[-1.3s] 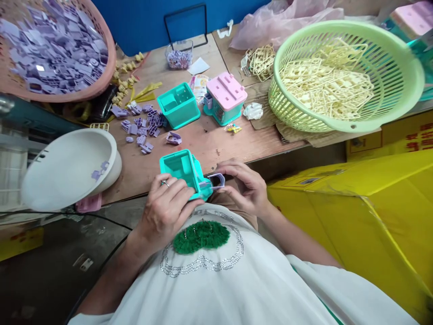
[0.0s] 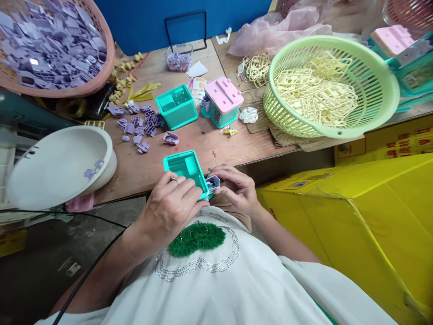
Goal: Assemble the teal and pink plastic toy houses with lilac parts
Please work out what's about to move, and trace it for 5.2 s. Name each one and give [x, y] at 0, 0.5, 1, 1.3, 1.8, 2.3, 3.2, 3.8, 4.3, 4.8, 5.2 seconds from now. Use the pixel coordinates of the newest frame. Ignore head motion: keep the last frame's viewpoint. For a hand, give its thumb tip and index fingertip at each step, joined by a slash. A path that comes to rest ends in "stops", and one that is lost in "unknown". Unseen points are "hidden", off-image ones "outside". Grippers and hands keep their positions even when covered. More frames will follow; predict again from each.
teal toy house body: [187, 175] [190, 175] [193, 180] [198, 183] [197, 180] [196, 180] [185, 198] [186, 203] [183, 202] [189, 205] [189, 201]
lilac plastic door part: [213, 182] [214, 184] [215, 186] [216, 189] [216, 189] [213, 188] [208, 203] [210, 211] [208, 210] [204, 208] [204, 209]
left hand: [207, 197]/[196, 203] [210, 196]/[199, 203] [210, 199]/[201, 202] [204, 199]/[195, 200] [205, 203]/[194, 204] [203, 204]/[193, 204] [208, 218]/[196, 221] [207, 226]/[196, 232] [204, 224]/[194, 230] [203, 225]/[190, 229] [197, 227]/[190, 226]
right hand: [213, 191]/[207, 179] [214, 192]/[209, 180] [217, 194]/[213, 179] [219, 199]/[215, 182] [217, 199]/[211, 185] [213, 197]/[207, 186] [210, 214]/[202, 198] [211, 220]/[203, 205] [210, 220]/[204, 205] [208, 218]/[201, 201] [207, 220]/[200, 203]

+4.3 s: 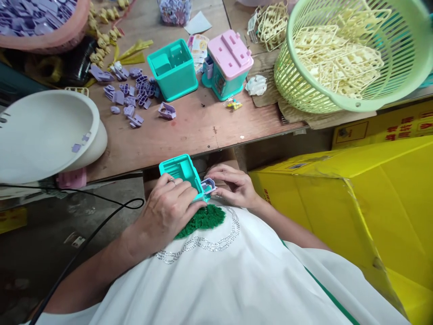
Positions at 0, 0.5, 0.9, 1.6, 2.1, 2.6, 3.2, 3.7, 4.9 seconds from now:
lilac plastic door part: [208, 186] [204, 183] [205, 183] [203, 184] [200, 181] [198, 178] [193, 176] [194, 179] [199, 179]
left hand: [204, 199]/[193, 205] [202, 200]/[189, 204] [197, 202]/[189, 201] [194, 201]/[188, 199] [196, 198]/[187, 198] [194, 194]/[183, 197] [191, 190]/[178, 196] [193, 192]/[180, 199] [201, 192]/[191, 202]
right hand: [210, 195]/[204, 181] [208, 193]/[201, 177] [207, 194]/[200, 178] [207, 194]/[197, 179] [202, 190]/[197, 178] [200, 185]/[196, 174] [196, 183]/[191, 175] [198, 190]/[188, 172] [203, 189]/[196, 175]

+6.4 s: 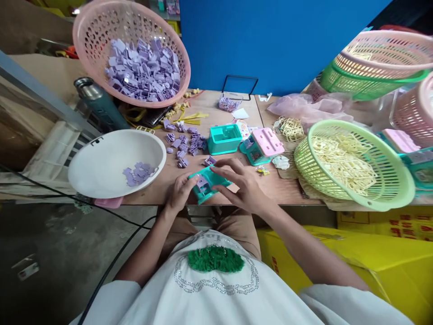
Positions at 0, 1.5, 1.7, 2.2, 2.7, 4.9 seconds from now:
teal toy house body: [210, 182] [211, 181] [209, 191] [212, 187] [208, 185] [212, 188]
left hand: [199, 176]/[199, 184] [198, 173]/[200, 176] [199, 166]/[203, 170] [212, 193]/[199, 168] [214, 191]/[200, 165] [198, 178]/[201, 173]
right hand: [213, 186]/[204, 174] [207, 198]/[197, 193] [209, 182]/[203, 176] [200, 181]/[202, 177] [196, 181]/[201, 173] [196, 176]/[209, 181]

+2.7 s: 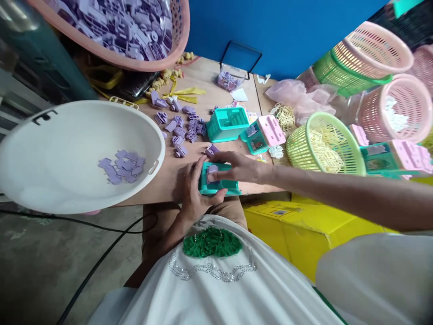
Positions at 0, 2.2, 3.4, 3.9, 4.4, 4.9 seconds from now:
teal toy house body: [219, 180] [222, 182] [222, 179] [228, 177] [229, 181] [229, 182]
lilac plastic door part: [212, 173] [213, 175] [218, 175] [221, 172] [219, 175] [219, 176]
left hand: [227, 187]/[208, 156] [207, 171]/[206, 164] [228, 194]/[212, 158] [229, 192]/[213, 157] [219, 171]/[216, 165] [217, 171]/[215, 166]
right hand: [205, 176]/[207, 165] [204, 170]/[216, 174] [222, 181]/[207, 175] [227, 174]/[222, 154] [220, 178]/[215, 163] [219, 179]/[216, 168]

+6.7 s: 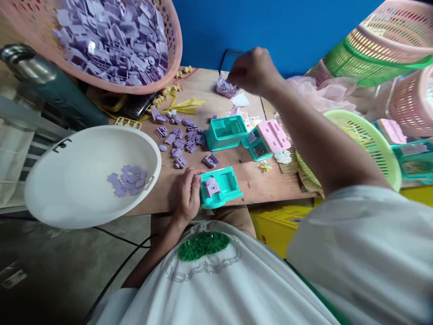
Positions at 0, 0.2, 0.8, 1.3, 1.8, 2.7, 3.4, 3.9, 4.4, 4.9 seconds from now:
teal toy house body: [219, 187] [222, 193] [230, 195] [227, 191] [224, 183] [221, 184] stops
lilac plastic door part: [212, 187] [220, 197] [242, 213] [236, 207] [225, 185] [221, 184] [217, 190] [215, 182] [216, 184] [217, 191]
left hand: [197, 176]/[206, 175] [205, 189]/[212, 186] [228, 210]/[222, 214] [213, 196]/[217, 198] [211, 172]/[207, 182] [214, 177]/[208, 183] [215, 178]/[209, 174] [201, 175]/[203, 174] [204, 173]/[209, 175] [217, 178]/[212, 168]

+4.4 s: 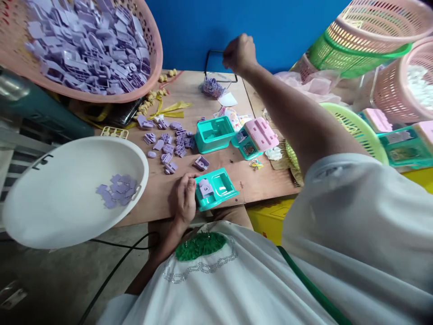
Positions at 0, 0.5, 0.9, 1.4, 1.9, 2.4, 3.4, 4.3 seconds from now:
teal toy house body: [216, 189] [213, 189] [213, 189] [213, 189] [216, 188] [216, 189] [215, 184] [205, 191]
lilac plastic door part: [205, 188] [206, 195] [206, 195] [206, 195] [210, 189] [210, 188] [212, 194] [197, 186]
small lilac peg: hidden [204, 177] [196, 194] [200, 189] [210, 187] hidden hidden hidden
left hand: [193, 177]/[200, 179] [200, 185]/[198, 173] [197, 205]/[191, 186] [200, 195]/[197, 177] [224, 204]/[203, 175] [224, 202]/[204, 178] [216, 216]/[205, 185] [206, 202]/[185, 176]
right hand: [217, 60]/[220, 63] [204, 175]/[201, 164] [202, 201]/[195, 189] [204, 191]/[204, 192] [211, 187]/[217, 191] [216, 187]/[220, 197] [227, 193]/[228, 178] [304, 81]/[296, 79]

